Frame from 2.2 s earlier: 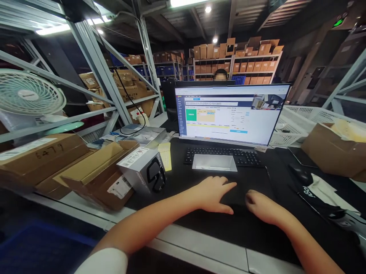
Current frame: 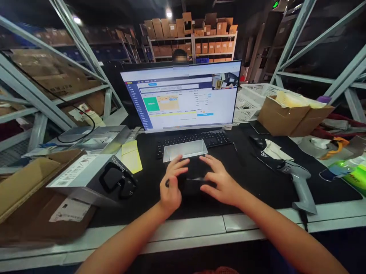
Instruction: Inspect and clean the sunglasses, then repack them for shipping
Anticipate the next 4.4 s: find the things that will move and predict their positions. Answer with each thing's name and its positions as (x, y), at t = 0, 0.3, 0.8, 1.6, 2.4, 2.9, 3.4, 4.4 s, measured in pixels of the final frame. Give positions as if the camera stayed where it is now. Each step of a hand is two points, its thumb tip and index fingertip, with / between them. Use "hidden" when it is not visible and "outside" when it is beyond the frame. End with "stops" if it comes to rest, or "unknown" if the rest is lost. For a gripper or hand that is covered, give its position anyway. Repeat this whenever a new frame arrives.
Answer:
black glasses case: (193, 181) (187, 176) (181, 189) (182, 189) (192, 185) (197, 181) (201, 184) (188, 144)
gray drawstring pouch: hidden (193, 165) (190, 181) (188, 182) (203, 174) (233, 154) (255, 139) (241, 147)
left hand: (170, 173)/(185, 167) (167, 165)/(178, 164) (181, 169)/(184, 177) (177, 181)/(189, 172) (184, 180)/(194, 167) (186, 184)/(197, 177) (196, 209)/(191, 197) (182, 152)/(180, 139)
right hand: (204, 184)/(210, 184) (214, 173)/(220, 182) (201, 202)/(196, 196) (202, 183)/(201, 184) (223, 169)/(216, 168) unknown

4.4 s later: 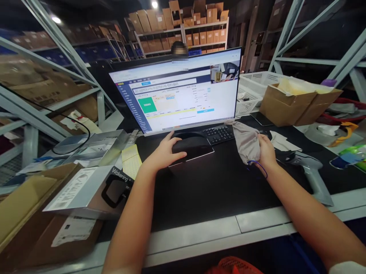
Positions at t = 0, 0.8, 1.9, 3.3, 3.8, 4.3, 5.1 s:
black glasses case: (192, 146) (178, 142) stops
gray drawstring pouch: (247, 143) (210, 127) (203, 179) (193, 171) (190, 172) (198, 170) (212, 139)
left hand: (185, 154)/(182, 141) (208, 162)/(208, 138) (180, 136)/(181, 147) (192, 169)/(190, 169) (189, 160)/(192, 161) (192, 161)/(203, 143) (188, 144)/(195, 133)

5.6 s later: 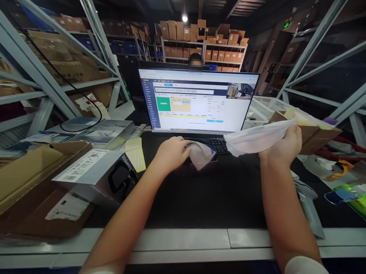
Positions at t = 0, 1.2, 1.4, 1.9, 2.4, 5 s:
gray drawstring pouch: (200, 155) hidden hidden hidden (214, 152) (214, 152)
white translucent protective sleeve: (259, 138) (227, 145) (218, 144) (213, 144) (193, 135) hidden
red mirrored sunglasses: (259, 139) (225, 146) (216, 146) (214, 146) (243, 130) (219, 154)
left hand: (190, 148)/(192, 143) (207, 147)/(206, 154) (198, 145)/(196, 151) (193, 145)/(193, 144) (172, 141)/(178, 141) (194, 145)/(195, 133)
right hand: (296, 125)/(289, 125) (254, 125)/(249, 130) (244, 130)/(240, 131) (232, 136)/(228, 132) (265, 119)/(260, 123) (247, 127)/(244, 139)

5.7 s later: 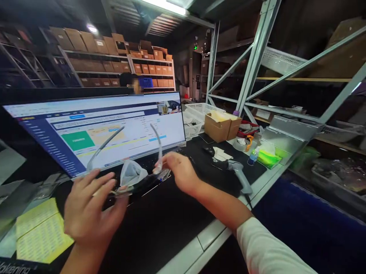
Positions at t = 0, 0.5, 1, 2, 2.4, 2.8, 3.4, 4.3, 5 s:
red mirrored sunglasses: (136, 185) (98, 192) (105, 197) (140, 201) (126, 201) (128, 208) (128, 203) (136, 185) (130, 182)
light gray cleaning cloth: (221, 155) (217, 144) (214, 135) (193, 146) (170, 195) (171, 195) (170, 191) (182, 155) (155, 183)
left hand: (123, 191)/(114, 182) (81, 198)/(73, 174) (78, 203)/(85, 178) (124, 203)/(130, 180) (134, 198)/(130, 171) (141, 199)/(137, 175) (139, 198)/(138, 184) (106, 199)/(108, 181) (127, 188)/(123, 183)

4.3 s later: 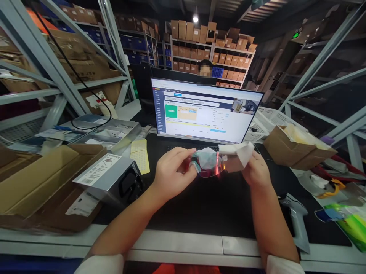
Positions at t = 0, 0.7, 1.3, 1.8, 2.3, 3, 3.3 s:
red mirrored sunglasses: (206, 164) (204, 160) (198, 152) (198, 162) (207, 170) (207, 172) (209, 181)
light gray cleaning cloth: (237, 156) (209, 166) (249, 163) (248, 153) (219, 166) (216, 170) (218, 176)
left hand: (189, 163)/(197, 153) (200, 163)/(200, 158) (190, 152)/(185, 142) (201, 162)/(208, 153) (204, 164)/(206, 154) (206, 170)/(208, 160) (210, 182)/(214, 169)
right hand: (239, 151)/(232, 151) (211, 162)/(201, 164) (255, 153)/(247, 148) (248, 156)/(241, 161) (225, 152)/(213, 150) (221, 163)/(215, 165) (210, 177)/(209, 185)

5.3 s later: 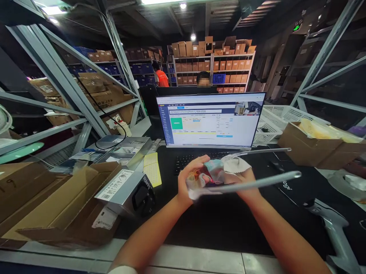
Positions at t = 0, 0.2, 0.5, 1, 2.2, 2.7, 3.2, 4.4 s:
red mirrored sunglasses: (210, 178) (196, 171) (203, 177) (209, 180) (203, 171) (202, 173) (202, 169) (167, 149)
light gray cleaning cloth: (235, 167) (253, 165) (286, 165) (282, 164) hidden hidden (220, 182) hidden
left hand: (208, 179)/(202, 167) (197, 173)/(199, 161) (205, 179)/(211, 168) (210, 181)/(209, 167) (202, 167)/(206, 162) (203, 167)/(209, 163) (196, 165)/(189, 159) (173, 146)/(163, 144)
right hand: (220, 169)/(223, 165) (244, 165)/(241, 161) (279, 158)/(264, 164) (275, 159)/(266, 163) unknown

